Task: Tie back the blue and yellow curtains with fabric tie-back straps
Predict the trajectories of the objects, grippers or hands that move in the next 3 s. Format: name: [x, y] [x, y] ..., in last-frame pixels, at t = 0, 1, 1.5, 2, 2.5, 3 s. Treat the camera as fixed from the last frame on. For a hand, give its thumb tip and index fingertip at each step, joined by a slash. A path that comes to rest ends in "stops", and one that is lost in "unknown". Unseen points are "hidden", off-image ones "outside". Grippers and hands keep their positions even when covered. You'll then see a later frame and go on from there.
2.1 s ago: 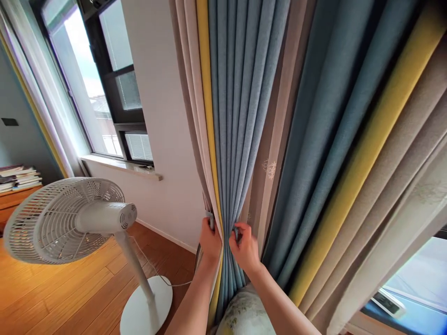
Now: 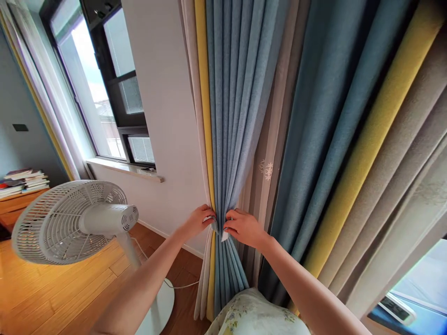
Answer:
blue fabric tie-back strap: [219, 228] [217, 225] [218, 219] [224, 210] [219, 211] [223, 212]
left hand: [213, 219]/[216, 219] [219, 222]/[218, 216] [213, 220]/[212, 213] [219, 216]/[222, 222] [221, 213]/[220, 220] unknown
right hand: [227, 228]/[225, 229] [223, 221]/[218, 222] [224, 219]/[216, 209] [239, 224]/[234, 223] [221, 206]/[225, 206] [242, 228]/[240, 228]

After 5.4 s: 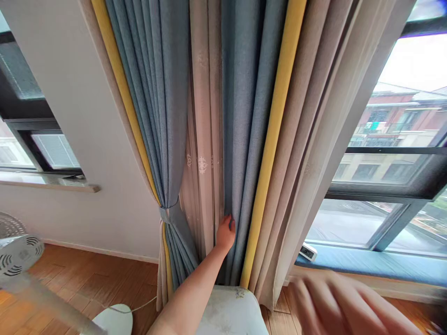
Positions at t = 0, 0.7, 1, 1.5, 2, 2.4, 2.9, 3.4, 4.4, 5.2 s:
blue, yellow and beige curtain: [262, 149] [265, 142] [269, 141] [269, 146] [271, 146] [270, 149] [271, 150] [274, 150] [278, 150] [273, 152]
left hand: [234, 221]/[234, 215] [232, 217]/[231, 218] [236, 217]/[235, 219] [237, 231]/[240, 226] [240, 232]/[242, 226] [244, 233]/[247, 228] [246, 233]/[249, 235] [250, 231]/[253, 232] [254, 230]/[257, 232] [256, 229]/[258, 228]
right hand: [390, 321]/outside [243, 220]/[248, 210] [245, 219]/[248, 212] [242, 227]/[242, 229] [258, 235]/[261, 229] [252, 240]/[249, 236] [267, 241]/[269, 233] [259, 241]/[260, 237] [255, 242]/[253, 241] [262, 246]/[263, 238]

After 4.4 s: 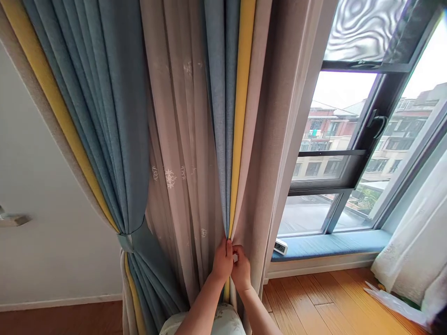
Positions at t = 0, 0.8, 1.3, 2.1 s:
left hand: [230, 239]/[232, 240] [231, 237]/[233, 236] [233, 238]/[233, 233] [230, 236]/[236, 231]
right hand: [231, 252]/[229, 250] [238, 254]/[238, 245] [252, 245]/[261, 240] [237, 253]/[239, 243]

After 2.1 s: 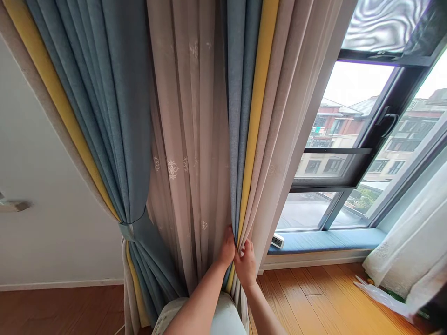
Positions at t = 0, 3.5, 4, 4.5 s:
blue, yellow and beige curtain: [253, 156] [305, 175] [286, 177] [286, 177]
left hand: [231, 229]/[237, 225] [257, 246]/[269, 247] unknown

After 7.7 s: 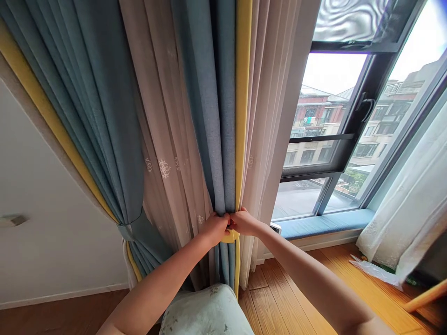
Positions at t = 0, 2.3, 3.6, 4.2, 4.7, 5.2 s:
blue, yellow and beige curtain: [226, 158] [218, 150] stops
blue fabric tie-back strap: [131, 229] [131, 229] [126, 239] [175, 231] [223, 259] hidden
yellow fabric tie-back strap: [230, 235] [222, 223] stops
left hand: [227, 231]/[227, 223] [135, 251]/[132, 251] [107, 239]/[110, 242] [168, 265]/[163, 238] [186, 274]/[190, 271] [177, 311]/[176, 317]
right hand: [233, 223]/[232, 226] [246, 256]/[242, 319] [136, 236]/[140, 235] [179, 234]/[182, 234] [257, 241]/[254, 242] [253, 288]/[254, 287]

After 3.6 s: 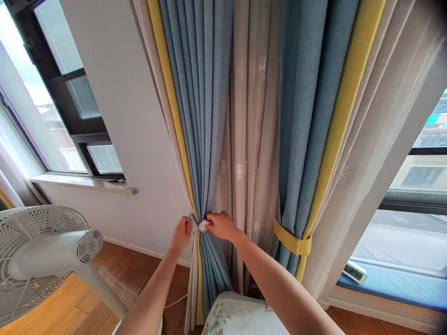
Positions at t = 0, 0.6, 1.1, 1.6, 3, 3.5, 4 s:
blue fabric tie-back strap: [198, 224] [247, 232] [302, 283] hidden hidden outside outside
yellow fabric tie-back strap: [292, 242] [292, 242] [292, 242] [292, 242] [430, 320] [298, 334] hidden
left hand: [186, 220]/[187, 223] [237, 262]/[233, 235] [250, 278]/[254, 278] [233, 310]/[230, 314] outside/[351, 300] [255, 317]/[253, 318] [240, 306]/[242, 304]
right hand: [207, 225]/[210, 224] [252, 237]/[253, 237] [377, 285]/[361, 283] outside outside/[439, 296] outside unknown

